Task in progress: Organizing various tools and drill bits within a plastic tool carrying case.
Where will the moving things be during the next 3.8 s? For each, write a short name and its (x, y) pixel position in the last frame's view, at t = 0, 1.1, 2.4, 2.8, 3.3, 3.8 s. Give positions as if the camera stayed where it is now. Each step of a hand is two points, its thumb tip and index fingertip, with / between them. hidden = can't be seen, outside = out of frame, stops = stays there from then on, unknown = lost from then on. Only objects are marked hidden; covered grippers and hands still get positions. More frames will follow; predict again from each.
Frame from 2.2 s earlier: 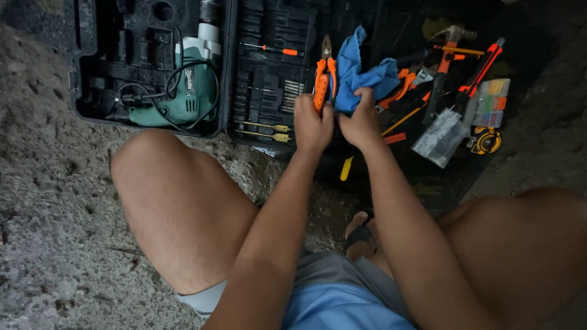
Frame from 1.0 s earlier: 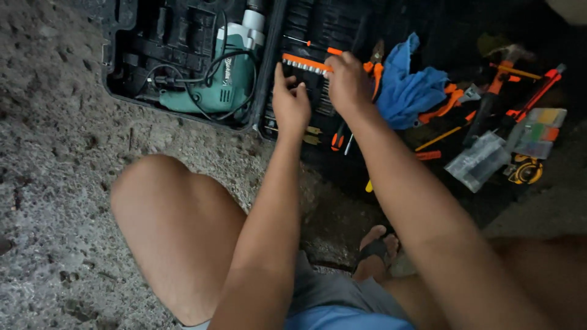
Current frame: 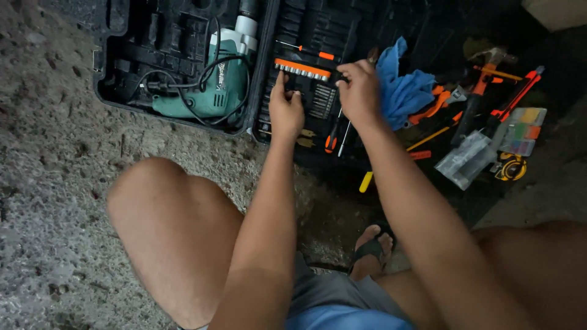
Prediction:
orange socket rail: (303, 69) (338, 100) (342, 97) (334, 94) (298, 87) (375, 123)
blue cloth: (402, 88) (396, 82) (424, 106) (425, 97) (423, 98) (438, 107)
orange combination pliers: (372, 57) (372, 57) (362, 89) (359, 98) (313, 75) (397, 121)
left hand: (297, 94)/(280, 71) (336, 111)/(331, 100) (349, 115)/(334, 104) (344, 111)/(330, 97) (312, 93)/(307, 90) (381, 132)/(372, 122)
right hand: (339, 83)/(342, 70) (376, 100)/(391, 87) (430, 118)/(436, 103) (400, 116)/(415, 102) (400, 116)/(416, 105) (467, 104)/(468, 99)

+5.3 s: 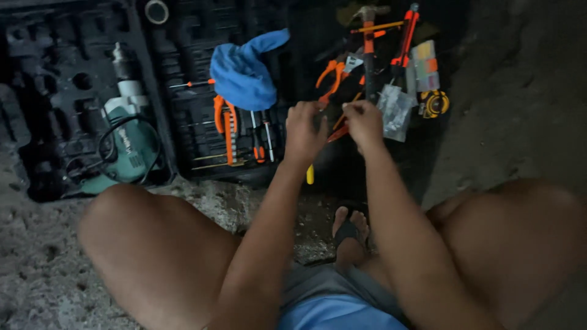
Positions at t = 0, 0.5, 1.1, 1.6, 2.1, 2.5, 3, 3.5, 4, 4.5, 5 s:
blue cloth: (243, 75) (243, 75) (243, 75) (243, 75) (243, 75) (243, 75) (243, 75) (248, 71) (273, 121) (306, 116) (312, 99)
small orange and black screwdriver: hidden hidden (375, 68) (375, 68) (375, 68) (375, 68) (375, 68) (207, 89) (258, 95) (305, 108) (317, 110)
claw hammer: (369, 50) (371, 51) (355, 50) stops
yellow pencil: (347, 112) (347, 112) (347, 112) (360, 95) (365, 93) (362, 100) (353, 106) (338, 117) stops
left hand: (323, 119)/(321, 106) (328, 118)/(329, 104) (324, 119)/(327, 106) (325, 117)/(327, 106) (323, 116)/(327, 104) (324, 117)/(326, 105) (329, 105)/(325, 100) (213, 105)/(226, 113) (256, 131)/(266, 130) (306, 145)/(305, 125) (320, 142)/(312, 136)
right hand: (345, 105)/(347, 108) (360, 101)/(372, 97) (348, 109)/(356, 112) (345, 115)/(350, 114) (345, 107)/(351, 109) (342, 116)/(355, 110) (349, 102)/(355, 103) (257, 97)/(272, 54) (268, 140)/(271, 137) (305, 106)/(297, 113) (330, 72)/(312, 80)

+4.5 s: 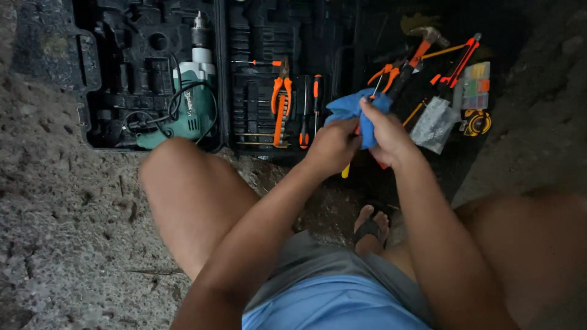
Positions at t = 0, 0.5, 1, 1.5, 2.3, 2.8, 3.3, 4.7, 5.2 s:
blue cloth: (358, 113) (370, 97) (357, 108) (371, 94) (393, 85) (342, 100) (334, 99) (346, 101) (338, 104)
small orange and black screwdriver: (370, 104) (380, 108) (376, 105) (356, 82) (365, 96) (362, 97) (344, 79) (362, 103) (345, 89)
left hand: (360, 138)/(362, 120) (375, 137)/(366, 131) (365, 133)/(364, 136) (349, 111)/(349, 119) (360, 124)/(356, 130) (359, 128)/(354, 134) (337, 114)/(336, 119) (358, 129)/(354, 135) (323, 104)/(321, 122)
right hand: (366, 101)/(355, 107) (402, 74)/(379, 79) (376, 90)/(370, 97) (384, 84)/(366, 84) (433, 65)/(397, 66) (368, 79)/(356, 86) (341, 93)/(335, 108) (365, 81)/(354, 90) (341, 96)/(335, 97)

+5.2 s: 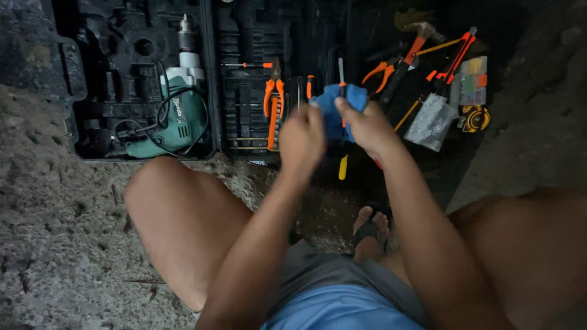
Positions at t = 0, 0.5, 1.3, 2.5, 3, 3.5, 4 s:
blue cloth: (336, 108) (327, 132) (320, 127) (315, 136) stops
small orange and black screwdriver: (342, 93) (301, 106) (287, 108) (314, 78) (255, 64) (273, 76) (252, 65)
left hand: (320, 109)/(318, 127) (292, 91)/(303, 95) (287, 102)/(295, 118) (251, 92)/(248, 85) (252, 90)/(245, 70) stops
right hand: (339, 100)/(332, 101) (321, 130)/(321, 129) (319, 117)/(331, 99) (316, 49)/(315, 48) (260, 68)/(258, 61) (281, 88)/(278, 75) (269, 70)/(264, 63)

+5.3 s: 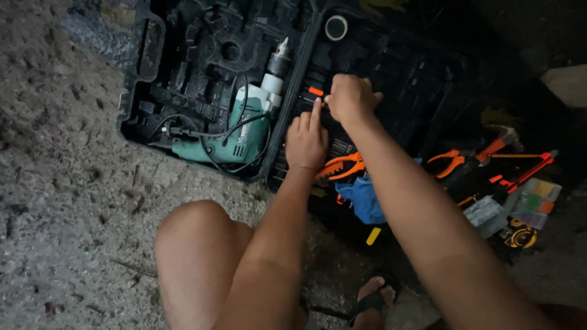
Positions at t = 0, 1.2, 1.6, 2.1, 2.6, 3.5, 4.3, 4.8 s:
black plastic tool case: (292, 97) (292, 97) (282, 90) (283, 90) (301, 98) stops
left hand: (321, 128)/(316, 99) (302, 151)/(283, 140) (260, 164)/(241, 177) (267, 169)/(254, 168) (332, 180)/(323, 166) (364, 181)/(353, 173) (374, 208)/(348, 208) (376, 211)/(353, 205)
right hand: (327, 98)/(335, 95) (346, 165)/(364, 143) (406, 153)/(422, 151) (407, 158)/(428, 154) (375, 173)/(409, 161) (369, 174)/(401, 152) (365, 183)/(370, 148) (377, 175)/(371, 150)

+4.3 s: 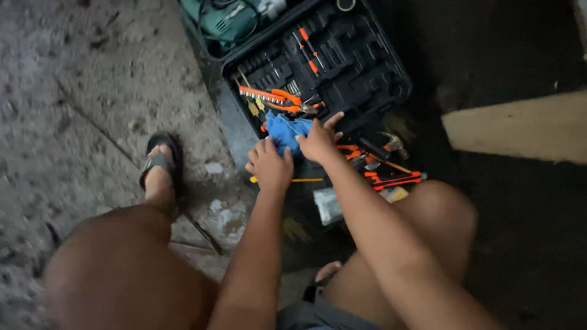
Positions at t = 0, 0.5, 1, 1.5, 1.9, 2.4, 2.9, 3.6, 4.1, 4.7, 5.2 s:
left hand: (289, 151)/(270, 137) (289, 159)/(276, 145) (300, 158)/(273, 144) (324, 166)/(319, 163) (319, 173)/(316, 168) (340, 185)/(336, 162) (334, 189)/(329, 174) (331, 170)/(331, 163) (328, 166)/(325, 163) (373, 174)/(371, 169) (357, 174)/(344, 180)
right hand: (297, 137)/(320, 118) (310, 135)/(319, 118) (344, 144)/(353, 137) (344, 153)/(352, 138) (331, 177)/(336, 158) (374, 160)/(387, 136) (397, 148)/(395, 134) (391, 159)/(395, 156) (388, 171)/(387, 167) (404, 163)/(407, 151) (355, 139)/(358, 134)

